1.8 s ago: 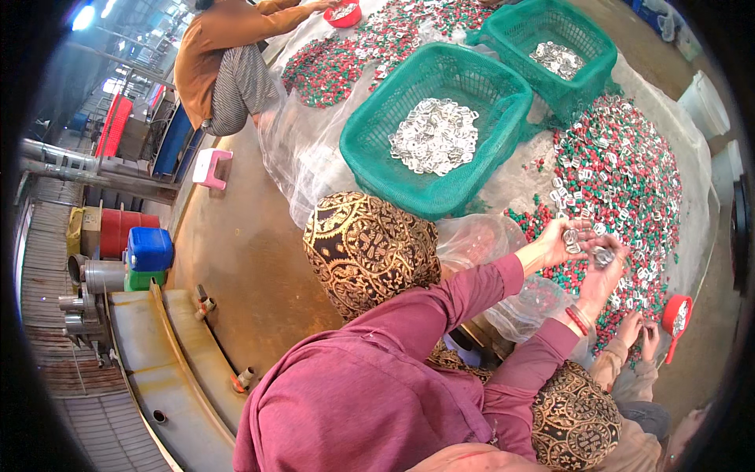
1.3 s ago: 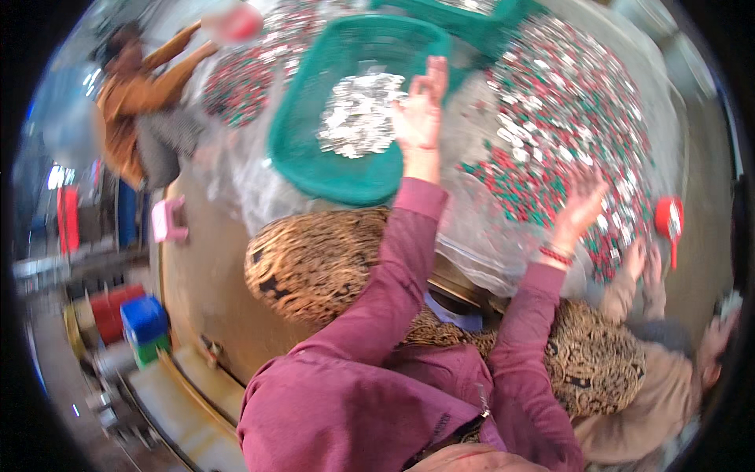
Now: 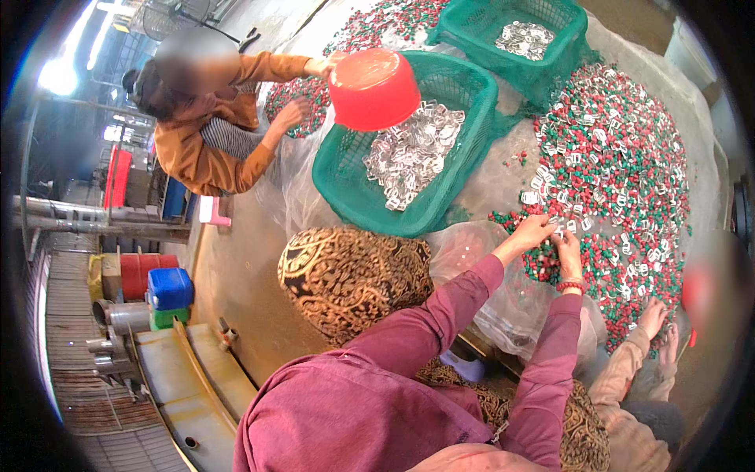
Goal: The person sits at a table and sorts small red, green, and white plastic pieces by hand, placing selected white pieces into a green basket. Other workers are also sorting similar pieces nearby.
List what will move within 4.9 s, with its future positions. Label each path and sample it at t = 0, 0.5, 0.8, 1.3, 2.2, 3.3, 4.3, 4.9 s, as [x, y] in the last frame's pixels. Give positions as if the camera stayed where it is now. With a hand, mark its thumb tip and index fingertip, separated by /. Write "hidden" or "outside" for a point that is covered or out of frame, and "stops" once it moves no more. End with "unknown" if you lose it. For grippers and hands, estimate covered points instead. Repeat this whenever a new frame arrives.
handful of silvery white buckles: hidden hidden hidden [577, 246] [581, 248] [540, 252] [582, 268] [569, 255]
left hand: [556, 227]/[553, 227] [572, 230]/[573, 221] [567, 234]/[564, 241] [499, 179]/[508, 170] [400, 178]/[396, 174] [513, 226]/[526, 210] [557, 240]/[555, 226] [578, 224]/[578, 216]
right hand: [558, 232]/[558, 231] [582, 249]/[588, 237] [581, 246]/[590, 233] [596, 238]/[592, 229] [592, 236]/[586, 230] [539, 253]/[549, 247] [605, 274]/[594, 255] [564, 250]/[575, 249]

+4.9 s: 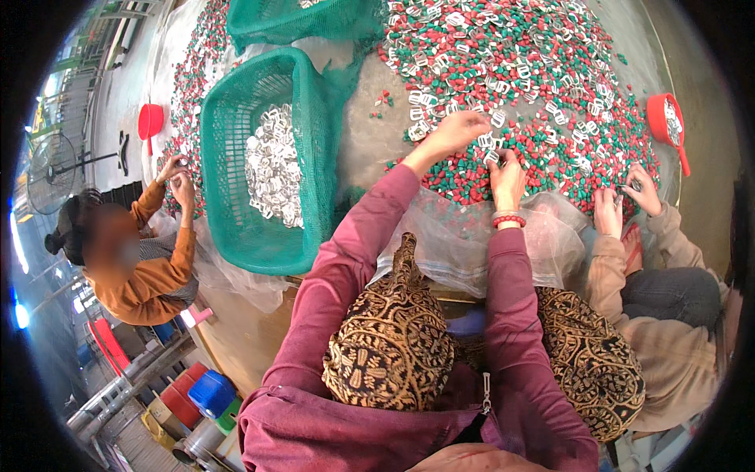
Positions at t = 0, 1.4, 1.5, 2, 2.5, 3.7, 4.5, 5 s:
handful of silvery white buckles: hidden [387, 143] [386, 138] [397, 138] [408, 138] hidden hidden hidden
handful of silvery white buckles: [499, 160] hidden hidden hidden [489, 140] hidden hidden [505, 138]
left hand: [485, 130]/[481, 121] [384, 122]/[395, 128] [382, 112]/[394, 118] [436, 137]/[431, 136] [410, 116]/[428, 117] [469, 137]/[466, 124] [425, 91]/[429, 89] [442, 118]/[438, 107]
right hand: [491, 160]/[502, 151] [481, 138]/[487, 129] [479, 141]/[488, 131] [491, 140]/[494, 128] [486, 148]/[492, 132] [503, 123]/[517, 112] [485, 117]/[493, 109] [502, 124]/[500, 113]

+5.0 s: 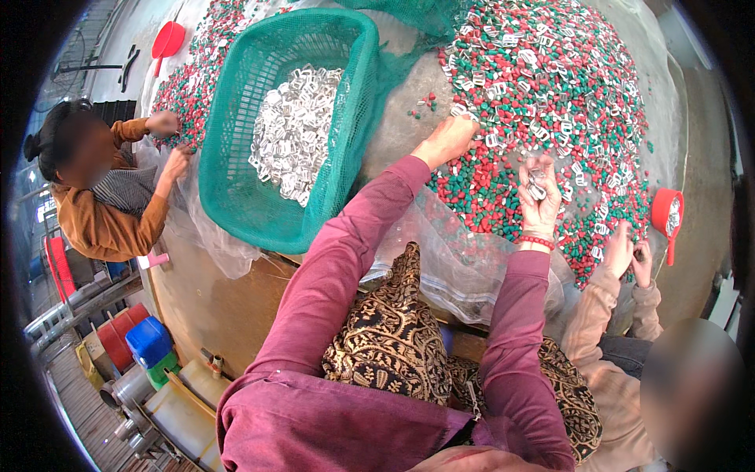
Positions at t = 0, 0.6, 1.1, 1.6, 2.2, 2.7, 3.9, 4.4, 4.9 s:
handful of silvery white buckles: hidden hidden hidden hidden hidden hidden hidden [439, 107] [411, 102]
handful of silvery white buckles: [537, 186] hidden hidden hidden hidden [540, 196] [505, 156] [527, 196] [527, 187]
left hand: [478, 142]/[478, 130] [482, 135]/[472, 139] [479, 140]/[475, 140] [472, 137]/[471, 129] [461, 140]/[453, 136] [468, 143]/[462, 131] [470, 132]/[462, 127] [447, 90]/[455, 89] [467, 132]/[461, 127]
right hand: [539, 173]/[541, 162] [500, 157]/[507, 154] [497, 142]/[487, 144] [543, 170]/[542, 162] [492, 155]/[496, 143] [548, 175]/[543, 173] [502, 157]/[504, 144] [538, 182]/[530, 174] [548, 175]/[531, 170]

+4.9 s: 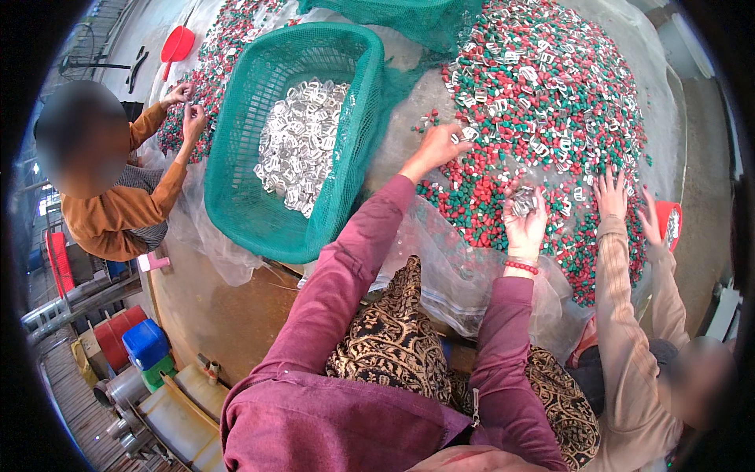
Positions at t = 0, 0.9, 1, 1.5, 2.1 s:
handful of silvery white buckles: [410, 118] [338, 110] [275, 110] hidden hidden
left hand: [464, 147]/[459, 142] [310, 87]/[332, 82] [262, 84]/[275, 75] [472, 121]/[479, 93] [485, 172]/[494, 162]
right hand: [544, 189]/[527, 184] [496, 161]/[497, 148] [492, 168]/[493, 155] [510, 146]/[536, 105] [501, 185]/[505, 166]

